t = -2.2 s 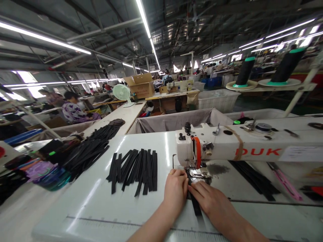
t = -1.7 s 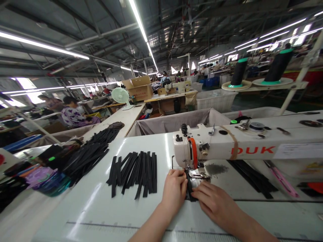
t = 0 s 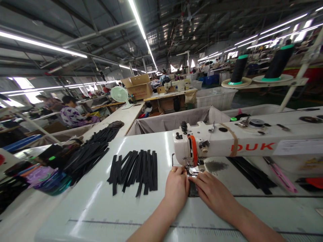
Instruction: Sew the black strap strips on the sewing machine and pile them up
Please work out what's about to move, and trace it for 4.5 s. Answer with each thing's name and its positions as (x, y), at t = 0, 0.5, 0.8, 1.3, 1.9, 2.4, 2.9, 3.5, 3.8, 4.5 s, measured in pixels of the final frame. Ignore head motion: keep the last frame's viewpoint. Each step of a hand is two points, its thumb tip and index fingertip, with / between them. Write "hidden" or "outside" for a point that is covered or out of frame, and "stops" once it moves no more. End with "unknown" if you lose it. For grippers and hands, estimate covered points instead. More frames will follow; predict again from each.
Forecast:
black strap strip: (187, 173) (187, 171) (187, 171) (175, 156) (191, 190) (192, 203) (192, 206) (195, 208) stops
left hand: (187, 177)/(190, 180) (187, 176)/(190, 179) (187, 176)/(190, 179) (181, 172)/(186, 172) (195, 191)/(187, 185) (195, 195)/(188, 182) (195, 199)/(187, 187) (186, 179)/(182, 174) (184, 180)/(186, 178) (187, 179)/(191, 180)
right hand: (198, 185)/(190, 180) (198, 185)/(190, 181) (198, 185)/(190, 181) (198, 186)/(190, 180) (199, 201)/(195, 199) (198, 219)/(193, 214) (196, 222)/(192, 217) (199, 199)/(189, 199) (201, 197)/(188, 192) (204, 198)/(188, 190)

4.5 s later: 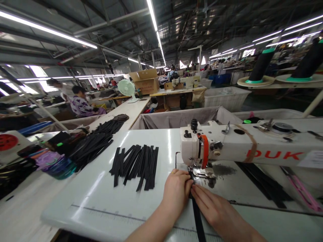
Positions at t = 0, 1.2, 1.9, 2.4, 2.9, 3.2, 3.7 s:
black strap strip: (196, 211) (197, 206) (199, 207) (196, 193) (193, 178) (192, 176) (191, 174)
left hand: (191, 180)/(195, 181) (189, 179)/(193, 185) (190, 180)/(195, 185) (188, 179)/(196, 181) (189, 182)/(195, 186) (189, 186)/(194, 188) (189, 181)/(193, 184)
right hand: (208, 203)/(191, 192) (204, 196)/(190, 188) (203, 193)/(191, 188) (205, 196)/(195, 195) (205, 191)/(193, 187) (206, 191)/(194, 186) (206, 188)/(193, 181)

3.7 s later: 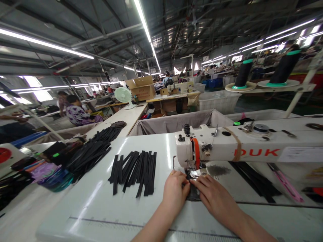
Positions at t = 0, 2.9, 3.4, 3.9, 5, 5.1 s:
black strap strip: (187, 176) (258, 188) stops
left hand: (187, 184)/(190, 186) (187, 176)/(187, 179) (182, 168)/(180, 167) (184, 182)/(188, 185) (188, 182)/(191, 181) (188, 181)/(191, 182)
right hand: (202, 189)/(190, 183) (206, 222)/(187, 216) (203, 204)/(185, 199) (201, 194)/(186, 187) stops

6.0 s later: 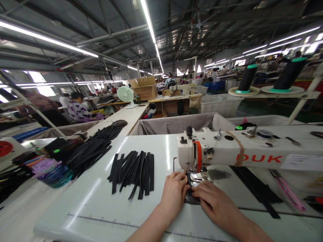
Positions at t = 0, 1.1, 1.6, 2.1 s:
black strap strip: (189, 185) (188, 177) (189, 177) (178, 162)
left hand: (188, 185)/(191, 183) (188, 185)/(191, 181) (187, 184)/(191, 178) (180, 173)/(185, 172)
right hand: (201, 198)/(192, 198) (199, 191)/(189, 184) stops

